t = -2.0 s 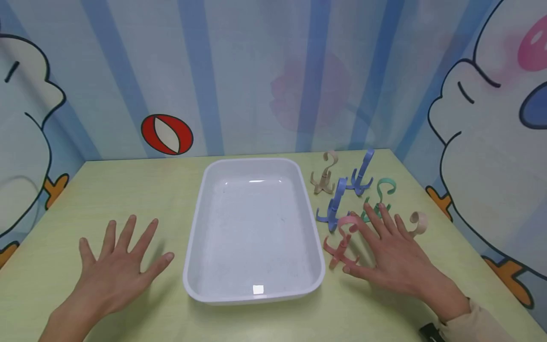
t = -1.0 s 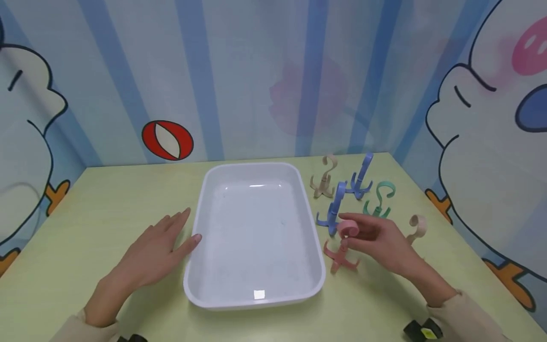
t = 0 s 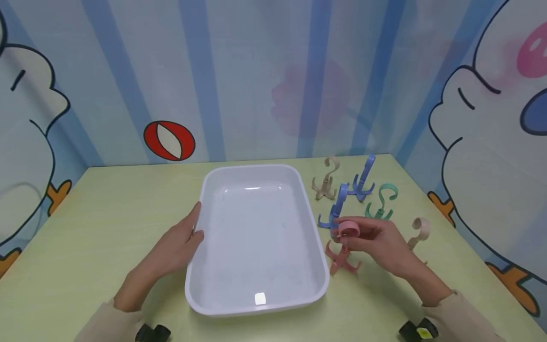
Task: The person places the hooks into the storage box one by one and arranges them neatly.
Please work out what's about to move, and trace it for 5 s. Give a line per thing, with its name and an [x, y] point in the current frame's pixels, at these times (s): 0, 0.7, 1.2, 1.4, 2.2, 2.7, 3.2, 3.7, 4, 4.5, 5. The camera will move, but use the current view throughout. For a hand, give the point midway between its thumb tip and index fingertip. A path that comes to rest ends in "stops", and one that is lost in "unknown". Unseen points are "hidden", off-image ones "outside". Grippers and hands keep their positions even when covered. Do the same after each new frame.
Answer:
pink plastic hook: [344, 252] [341, 223] [308, 208] [298, 204] [273, 191] [260, 191] [251, 190] [242, 190] [238, 190] [234, 192] [230, 193]
right hand: [333, 226] [333, 201] [302, 184] [292, 180] [266, 169] [253, 167] [243, 168] [234, 168] [230, 169] [226, 170] [223, 171]

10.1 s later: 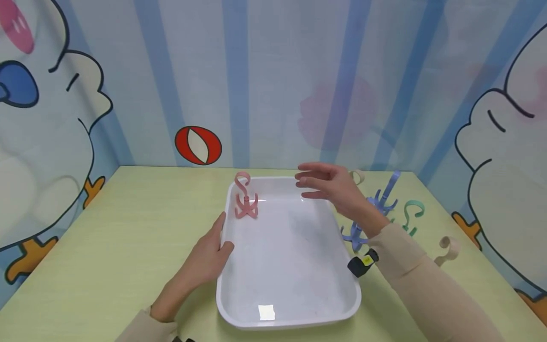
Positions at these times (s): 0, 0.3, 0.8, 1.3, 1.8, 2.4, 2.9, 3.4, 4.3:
right hand: [297, 174] [304, 176] [313, 180] [320, 185] [327, 190] [332, 195] [338, 202] [345, 207] [363, 218]

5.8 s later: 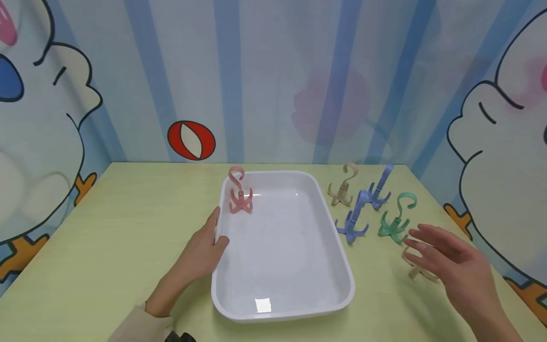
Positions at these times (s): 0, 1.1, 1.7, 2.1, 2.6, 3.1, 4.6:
beige plastic hook: [419, 266] [419, 266] [419, 266] [425, 256] [425, 256] [426, 254] [404, 238]
right hand: [404, 229] [434, 236] [444, 236] [423, 231] [418, 226] [414, 222] [394, 207]

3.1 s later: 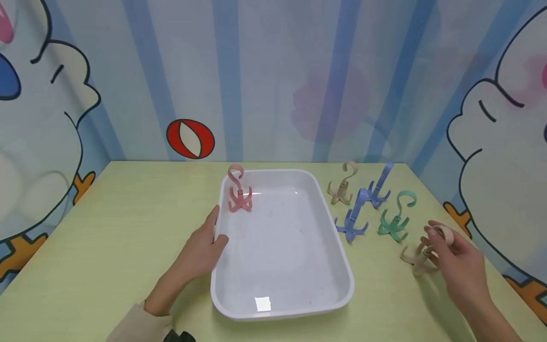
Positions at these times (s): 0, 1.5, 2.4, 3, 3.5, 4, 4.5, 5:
beige plastic hook: [426, 253] [405, 236] [379, 220] [367, 216] [358, 212] [347, 208] [339, 203] [326, 200]
right hand: [414, 220] [394, 205] [372, 188] [361, 184] [353, 177] [342, 174] [335, 171] [323, 168]

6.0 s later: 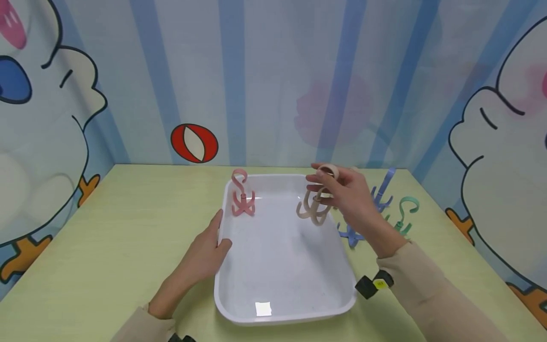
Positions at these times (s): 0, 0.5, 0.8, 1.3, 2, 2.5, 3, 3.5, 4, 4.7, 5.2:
beige plastic hook: [317, 199] [310, 197] [308, 196] [304, 192] [302, 192] [300, 192] [297, 191] [293, 191] [291, 191] stops
right hand: [310, 171] [304, 169] [302, 168] [298, 166] [296, 166] [293, 166] [291, 166] [286, 167] [285, 167] [282, 168] [281, 169]

